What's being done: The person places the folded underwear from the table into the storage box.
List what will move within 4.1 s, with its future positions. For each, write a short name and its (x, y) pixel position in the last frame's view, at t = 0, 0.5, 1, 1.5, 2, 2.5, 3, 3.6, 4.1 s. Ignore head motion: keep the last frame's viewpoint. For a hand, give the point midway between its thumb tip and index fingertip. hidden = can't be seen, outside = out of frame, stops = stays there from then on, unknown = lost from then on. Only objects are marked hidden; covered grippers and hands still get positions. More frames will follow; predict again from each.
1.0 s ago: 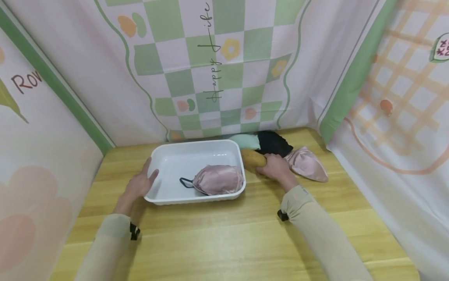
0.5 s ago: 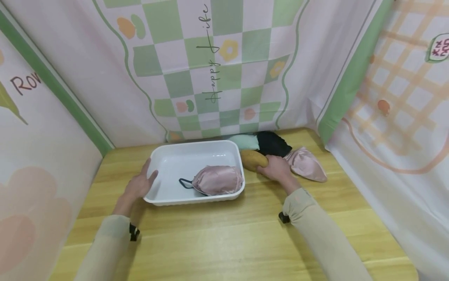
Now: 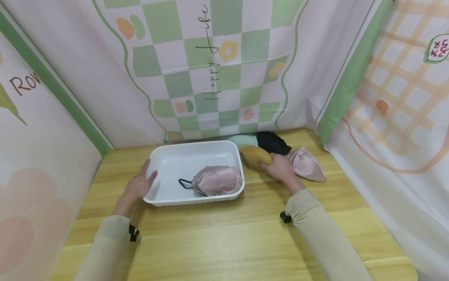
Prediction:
mustard yellow folded underwear: (256, 155) (258, 149) (256, 145) (250, 143) (243, 143) (234, 144) (228, 145) (220, 147) (215, 150)
right hand: (274, 164) (274, 159) (273, 154) (268, 152) (261, 152) (253, 152) (248, 152) (240, 153) (236, 154)

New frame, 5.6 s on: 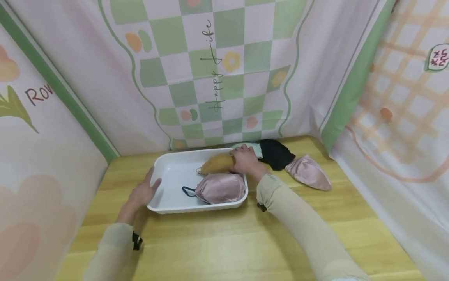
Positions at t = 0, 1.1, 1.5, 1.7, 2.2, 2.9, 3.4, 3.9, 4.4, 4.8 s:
right hand: (238, 160) (240, 151) (243, 150) (246, 150) (253, 152) (261, 153) (265, 152) (269, 152) (273, 152) (278, 151)

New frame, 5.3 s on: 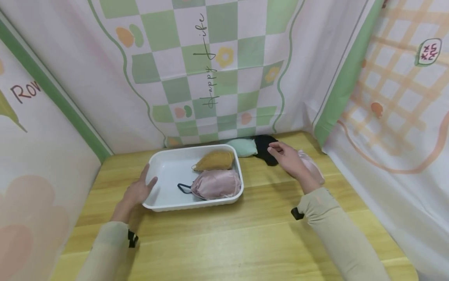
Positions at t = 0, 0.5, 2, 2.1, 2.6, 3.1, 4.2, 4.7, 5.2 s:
pink satin folded underwear: (309, 165) (309, 165) (309, 165) (309, 165) (309, 165) (309, 165) (309, 165) (309, 165) (299, 163)
right hand: (278, 146) (283, 146) (299, 148) (301, 148) (305, 149) (309, 150) (316, 157) (315, 160) (316, 167)

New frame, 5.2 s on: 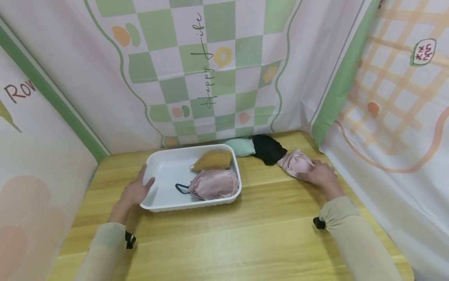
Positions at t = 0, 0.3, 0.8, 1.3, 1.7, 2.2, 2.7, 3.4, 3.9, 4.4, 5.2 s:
pink satin folded underwear: (297, 164) (297, 164) (297, 164) (298, 162) (297, 158) (294, 154) (291, 152) (284, 148) (280, 146) (275, 145) (264, 141)
right hand: (314, 166) (315, 169) (316, 169) (313, 171) (312, 168) (310, 164) (306, 162) (300, 158) (296, 157) (292, 155) (281, 150)

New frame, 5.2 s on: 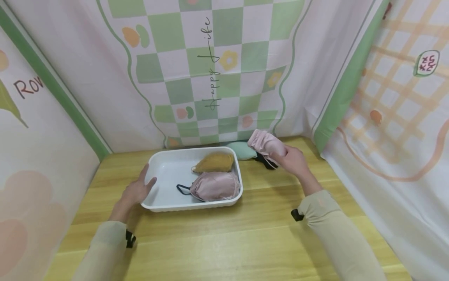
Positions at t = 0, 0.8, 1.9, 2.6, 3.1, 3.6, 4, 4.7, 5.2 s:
pink satin folded underwear: (267, 144) (258, 142) (241, 141) (231, 141) (223, 144) (218, 146) (214, 148) (213, 160) (213, 161)
right hand: (283, 154) (275, 154) (259, 150) (250, 150) (243, 152) (236, 152) (233, 153) (229, 156) (229, 155)

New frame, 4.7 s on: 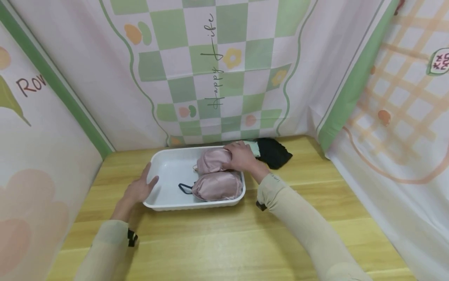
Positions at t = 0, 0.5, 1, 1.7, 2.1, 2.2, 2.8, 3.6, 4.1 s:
right hand: (232, 156) (232, 155) (237, 145) (244, 141) (248, 139) (249, 139) (256, 139) (266, 140) (271, 139)

